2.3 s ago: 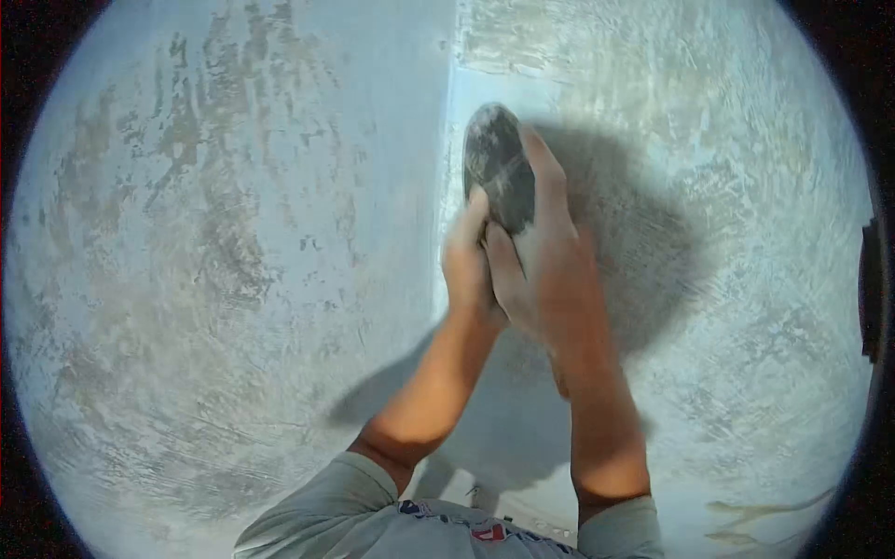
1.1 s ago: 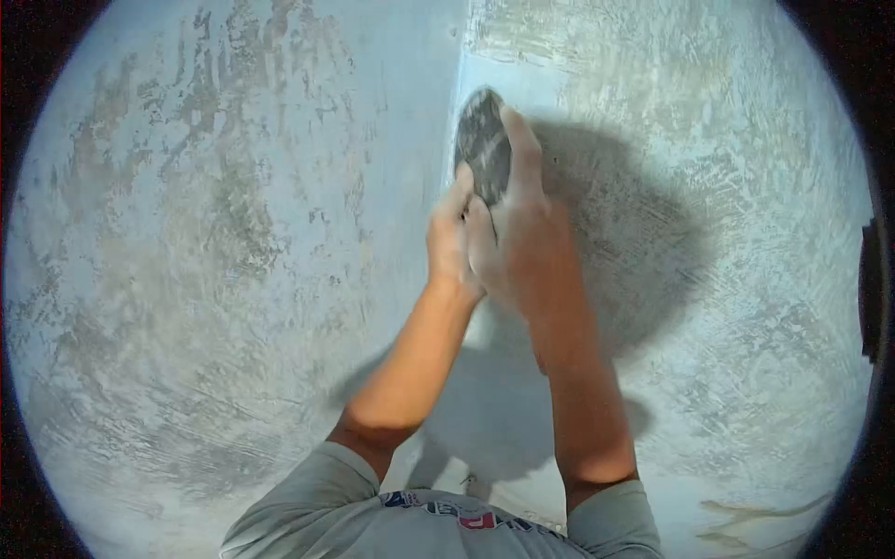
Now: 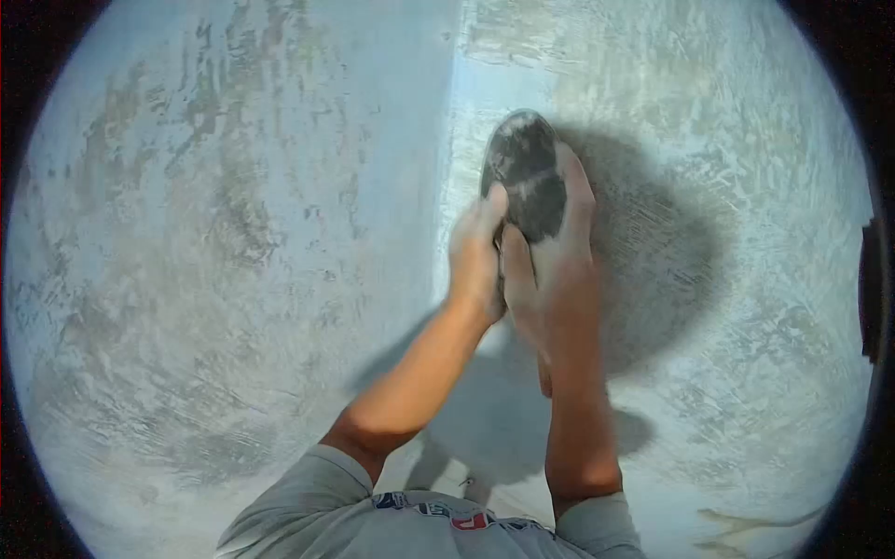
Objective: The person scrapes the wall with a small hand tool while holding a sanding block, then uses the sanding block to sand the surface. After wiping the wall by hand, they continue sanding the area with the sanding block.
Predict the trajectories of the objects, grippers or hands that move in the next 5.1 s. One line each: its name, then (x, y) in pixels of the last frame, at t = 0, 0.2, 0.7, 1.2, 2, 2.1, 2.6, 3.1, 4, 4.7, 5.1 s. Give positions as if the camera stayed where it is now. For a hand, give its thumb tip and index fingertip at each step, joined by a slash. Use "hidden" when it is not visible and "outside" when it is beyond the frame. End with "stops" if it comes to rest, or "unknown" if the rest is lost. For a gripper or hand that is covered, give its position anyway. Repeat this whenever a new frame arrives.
oval steel trowel with wooden handle: (529, 186) (529, 180) (541, 196) (515, 168) (495, 189) (488, 261) (463, 462) (584, 450) (582, 115) (667, 180) (598, 128)
left hand: (496, 186)/(520, 192) (495, 180)/(519, 187) (505, 195)/(528, 199) (484, 173)/(515, 179) (466, 192)/(493, 198) (464, 258)/(488, 261) (454, 464)/(455, 465) (541, 487)/(519, 467) (606, 128)/(598, 146) (719, 207)/(724, 226) (640, 128)/(652, 137)
right hand: (522, 234)/(573, 157) (521, 229)/(564, 155) (530, 241)/(586, 164) (506, 216)/(551, 143) (479, 237)/(532, 168) (476, 297)/(532, 240) (461, 500)/(493, 480) (620, 520)/(621, 505) (699, 220)/(673, 181) (780, 314)/(776, 273) (724, 226)/(713, 186)

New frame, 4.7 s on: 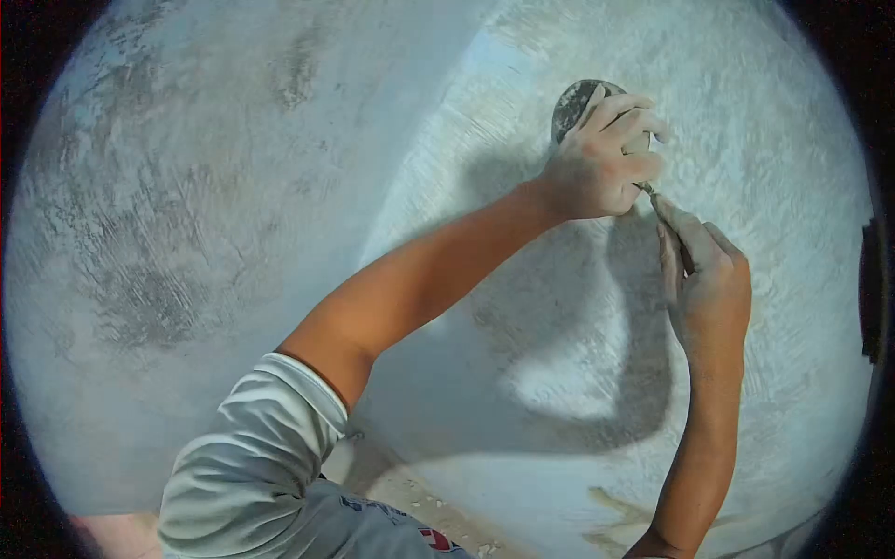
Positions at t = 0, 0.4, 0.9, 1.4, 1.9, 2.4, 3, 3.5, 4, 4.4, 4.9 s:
oval steel trowel with wooden handle: (598, 134) (563, 95) (527, 72) (611, 130) (503, 45) (600, 129) (506, 49) (573, 112) (552, 94) (495, 58) (588, 130)
left hand: (632, 164)/(633, 173) (590, 107)/(596, 112) (550, 89)/(552, 95) (635, 150)/(635, 156) (521, 61)/(517, 66) (630, 153)/(634, 157) (527, 61)/(526, 62) (603, 138)/(597, 144) (580, 113)/(591, 115) (521, 71)/(513, 76) (618, 154)/(614, 161)
right hand: (670, 231)/(668, 205) (630, 161)/(626, 139) (593, 132)/(589, 114) (674, 218)/(668, 186) (559, 97)/(557, 80) (667, 213)/(663, 189) (566, 102)/(560, 84) (640, 196)/(629, 169) (617, 163)/(612, 146) (546, 111)/(547, 99) (651, 212)/(650, 186)

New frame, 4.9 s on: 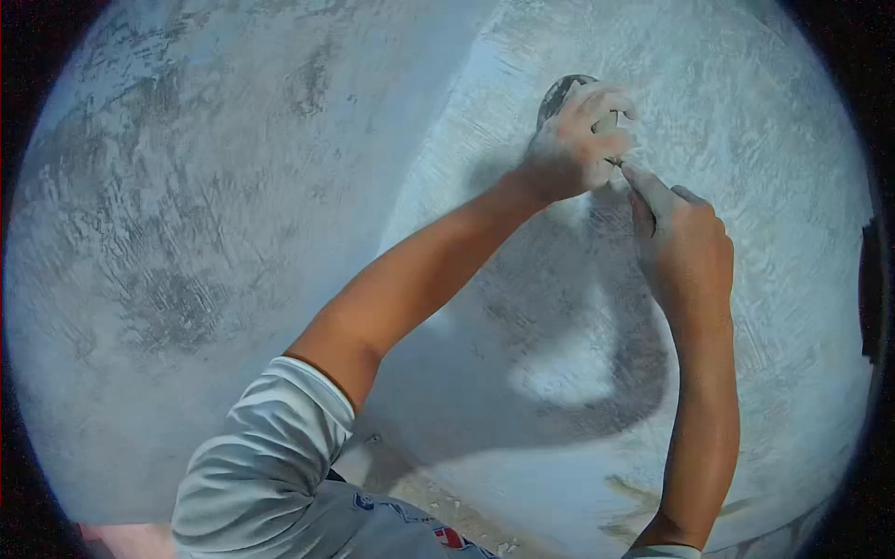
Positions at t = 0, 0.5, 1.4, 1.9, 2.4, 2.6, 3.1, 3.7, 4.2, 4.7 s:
oval steel trowel with wooden handle: (580, 126) (510, 78) (536, 96) (568, 124) (529, 97) (496, 79) (569, 137) (494, 80) (553, 135) (496, 82)
left hand: (609, 146)/(606, 153) (537, 92)/(531, 100) (564, 115)/(559, 120) (604, 150)/(596, 157) (565, 122)/(550, 126) (534, 102)/(528, 99) (600, 163)/(586, 172) (534, 103)/(520, 100) (587, 169)/(575, 173) (534, 119)/(516, 117)
right hand: (642, 196)/(640, 173) (562, 132)/(561, 119) (594, 157)/(588, 140) (634, 198)/(625, 174) (586, 160)/(584, 146) (556, 132)/(551, 125) (624, 225)/(614, 189) (550, 140)/(546, 125) (605, 227)/(599, 193) (544, 152)/(539, 128)

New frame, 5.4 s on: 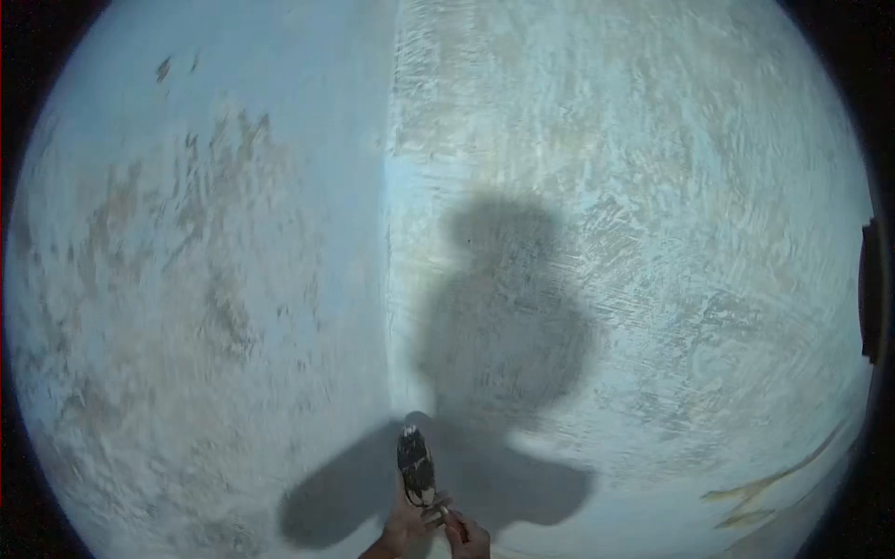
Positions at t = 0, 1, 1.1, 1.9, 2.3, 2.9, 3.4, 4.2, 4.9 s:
oval steel trowel with wooden handle: (417, 472) (427, 296) (427, 292) (413, 286) (410, 272) (421, 232) (413, 247) (402, 231) (399, 222)
left hand: (412, 493)/(424, 480) (421, 311)/(436, 342) (418, 300)/(433, 332) (401, 288)/(415, 293) (405, 278)/(385, 267) (427, 241)/(415, 222) (413, 255)/(403, 232) (392, 240)/(397, 222) (399, 230)/(401, 211)
right hand: (447, 523)/(451, 507) (448, 378)/(446, 372) (442, 381)/(436, 370) (415, 375)/(416, 361) (424, 366)/(430, 356) (455, 340)/(443, 324) (429, 362)/(414, 344) (420, 347)/(408, 324) (424, 334)/(410, 315)

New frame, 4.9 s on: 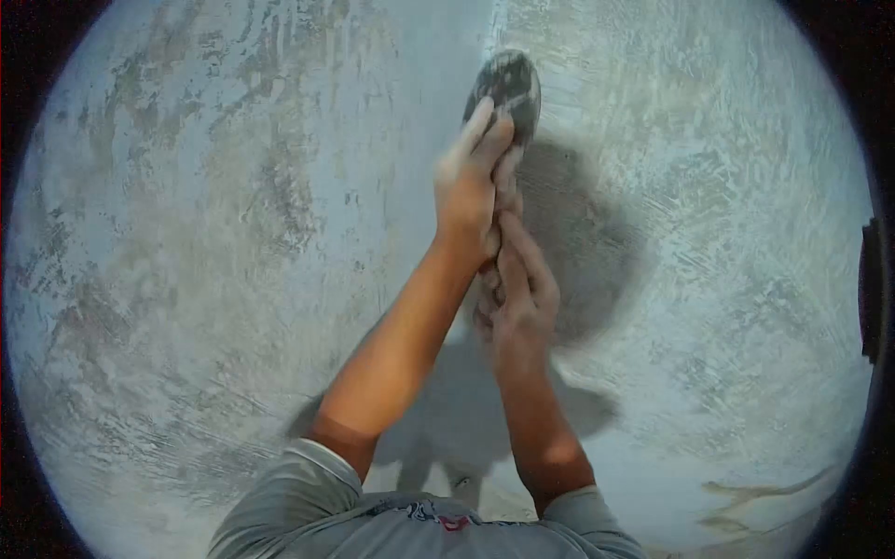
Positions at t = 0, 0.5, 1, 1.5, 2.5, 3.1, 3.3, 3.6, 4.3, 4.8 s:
oval steel trowel with wooden handle: (501, 119) (501, 118) (497, 142) (494, 175) (504, 157) (504, 151) (506, 150) (505, 178) (510, 157) (515, 135)
left hand: (504, 125)/(497, 111) (503, 123)/(490, 111) (495, 155)/(482, 140) (484, 174)/(467, 156) (514, 169)/(493, 148) (509, 156)/(490, 137) (510, 157)/(490, 140) (508, 175)/(489, 162) (517, 160)/(498, 144) (509, 137)/(483, 124)
right hand: (512, 246)/(494, 223) (517, 239)/(499, 218) (500, 273)/(486, 252) (488, 295)/(479, 272) (498, 290)/(483, 267) (501, 278)/(483, 258) (510, 280)/(497, 256) (509, 302)/(497, 274) (534, 285)/(512, 263) (535, 261)/(516, 237)

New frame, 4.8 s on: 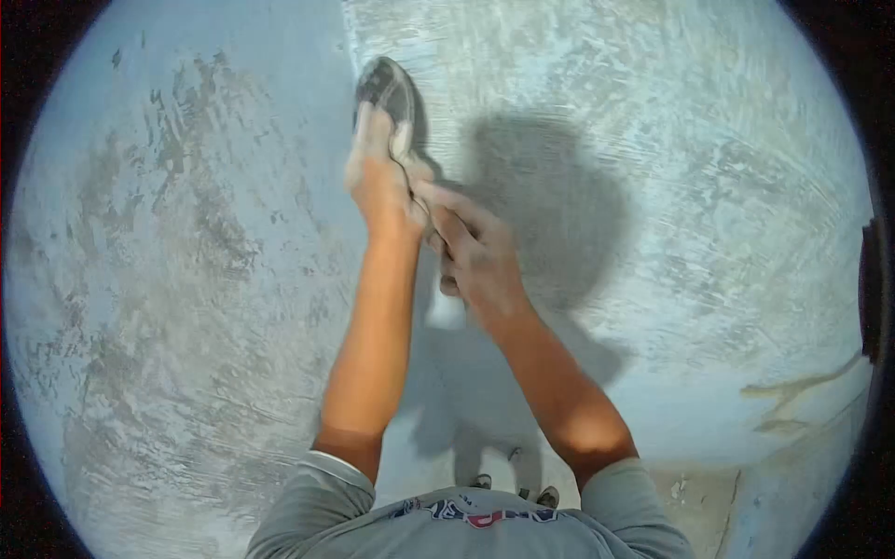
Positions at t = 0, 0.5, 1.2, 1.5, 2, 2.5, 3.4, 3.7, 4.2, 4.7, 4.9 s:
oval steel trowel with wooden handle: (387, 115) (479, 362) (546, 357) (594, 145) (493, 52) (447, 44) (449, 50) (432, 53) (423, 55) (386, 59) (381, 63)
left hand: (384, 118)/(370, 116) (466, 377)/(461, 360) (534, 397)/(523, 376) (602, 230)/(471, 140) (562, 69)/(571, 34) (496, 40)/(516, 29) (507, 47)/(524, 48) (487, 46)/(509, 44) (468, 48)/(488, 49) (434, 51)/(451, 44) (431, 58)/(445, 53)
right hand: (438, 213)/(420, 199) (628, 434)/(606, 428) (563, 446)/(559, 404) (674, 266)/(666, 229) (657, 120)/(589, 63) (609, 60)/(569, 37) (586, 68)/(540, 39) (574, 68)/(541, 44) (560, 71)/(527, 49) (510, 66)/(488, 45) (497, 69)/(479, 52)

